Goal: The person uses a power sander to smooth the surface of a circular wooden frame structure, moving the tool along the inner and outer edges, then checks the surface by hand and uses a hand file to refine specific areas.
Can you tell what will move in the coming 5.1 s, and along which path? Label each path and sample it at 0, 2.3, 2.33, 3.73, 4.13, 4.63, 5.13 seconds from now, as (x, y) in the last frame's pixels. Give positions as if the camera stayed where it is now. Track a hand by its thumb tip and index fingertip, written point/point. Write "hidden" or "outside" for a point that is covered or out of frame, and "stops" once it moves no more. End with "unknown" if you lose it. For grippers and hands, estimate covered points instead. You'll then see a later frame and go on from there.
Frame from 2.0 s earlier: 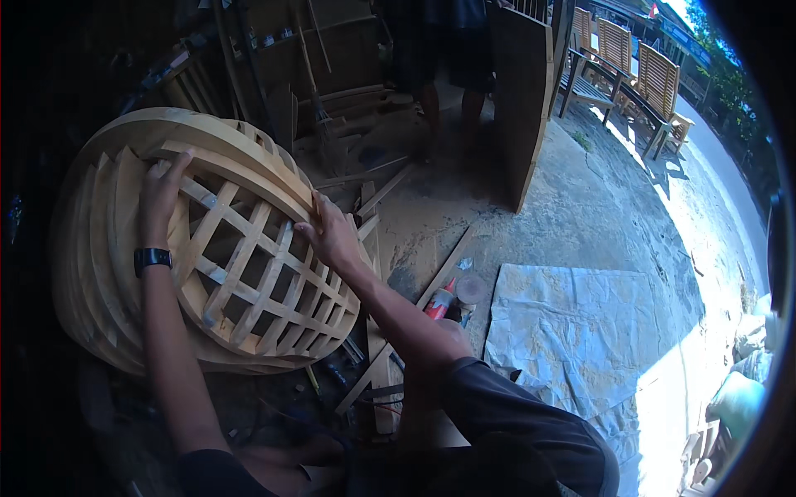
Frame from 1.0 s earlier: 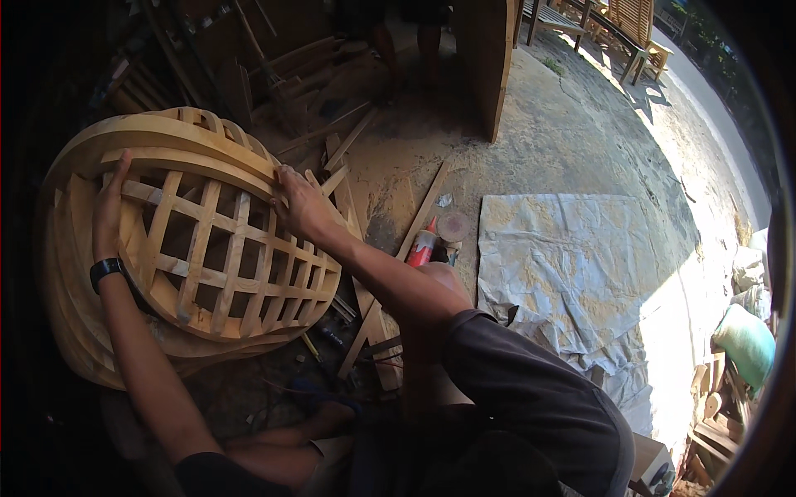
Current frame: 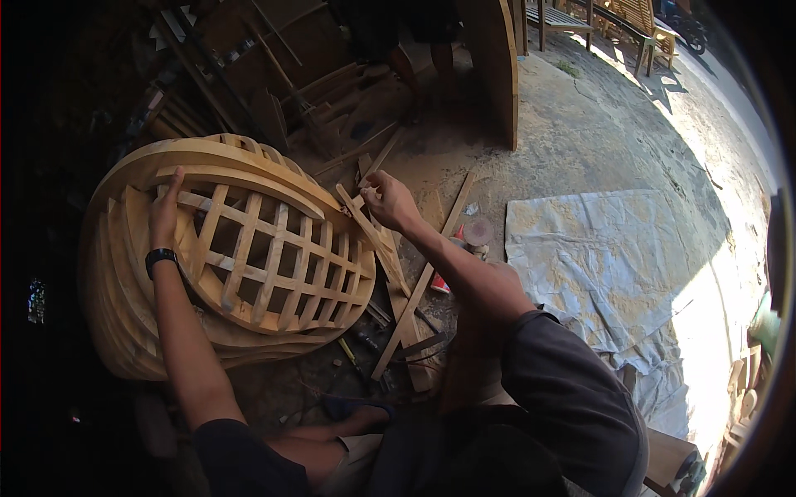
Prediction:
oval wooden lattice panel: (261, 255) (273, 246) (272, 247) (273, 243) (270, 247) (257, 249) (258, 257)
left hand: (182, 169)/(179, 175) (189, 167)/(182, 173) (190, 167)/(182, 172) (194, 164)/(196, 175) (189, 166)/(191, 179) (189, 174)/(189, 187) (196, 171)/(189, 181)
right hand: (366, 189)/(372, 182) (367, 203)/(376, 194) (371, 202)/(379, 193) (332, 204)/(338, 186) (396, 496)/outside (360, 464)/(366, 466) (282, 364)/(290, 355)

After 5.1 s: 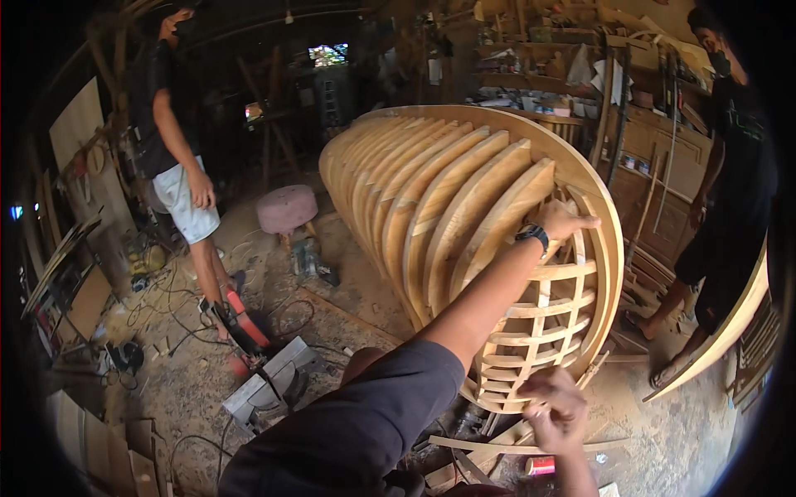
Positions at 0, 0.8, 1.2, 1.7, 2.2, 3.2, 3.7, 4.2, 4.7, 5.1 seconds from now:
oval wooden lattice panel: (542, 311) (558, 315) (553, 314) (556, 309) stops
left hand: (595, 224)/(576, 213) (605, 224)/(585, 225) (600, 217)/(578, 212) (602, 217)/(581, 211) (600, 217)/(576, 212) (600, 221)/(579, 217) (604, 224)/(564, 196) (617, 263)/(598, 216) (615, 278)/(601, 241) (611, 285)/(600, 244)
right hand: (524, 404)/(525, 403) (601, 343)/(615, 338) (605, 332)/(614, 329) stops

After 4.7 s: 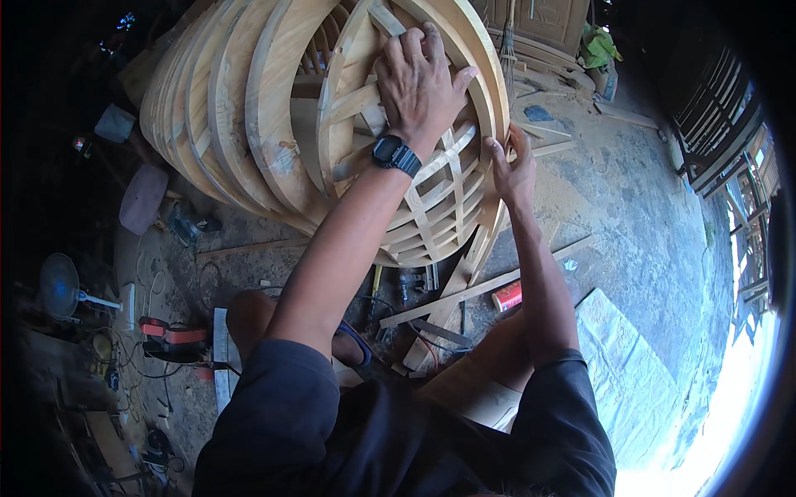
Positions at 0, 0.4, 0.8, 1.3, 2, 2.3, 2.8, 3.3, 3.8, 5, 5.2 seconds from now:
oval wooden lattice panel: (410, 139) (408, 134) (410, 135) (405, 134) (418, 177) (427, 197) (408, 142) (402, 138) (405, 135) (408, 129) (400, 130)
metal try square: (442, 333) (442, 333) (442, 333) (442, 333) (442, 333) (442, 333) (442, 333) (424, 331) (441, 321) (602, 195) (525, 122)
right hand: (489, 139)/(509, 123) (489, 141)/(509, 128) (492, 140)/(510, 125) (492, 139)/(507, 124) (484, 135)/(500, 126) (497, 134)/(511, 126) (437, 302)/(446, 296) (440, 336)/(441, 331) (463, 326)/(464, 324) (596, 277)/(593, 266) (579, 213)/(580, 196)

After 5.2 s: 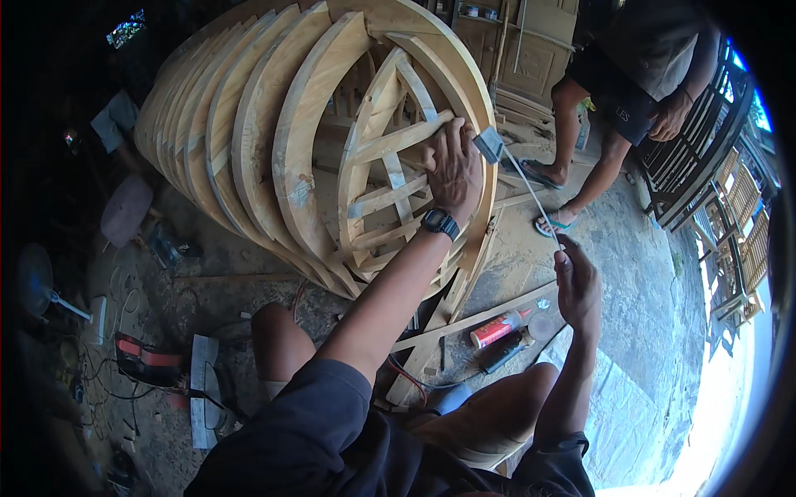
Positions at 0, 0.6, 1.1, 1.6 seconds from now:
metal try square: (519, 176) (472, 116) (469, 109) (469, 109)
right hand: (559, 252)/(560, 238) (532, 160)/(536, 160) (540, 132)/(546, 136) (541, 130)/(548, 134)

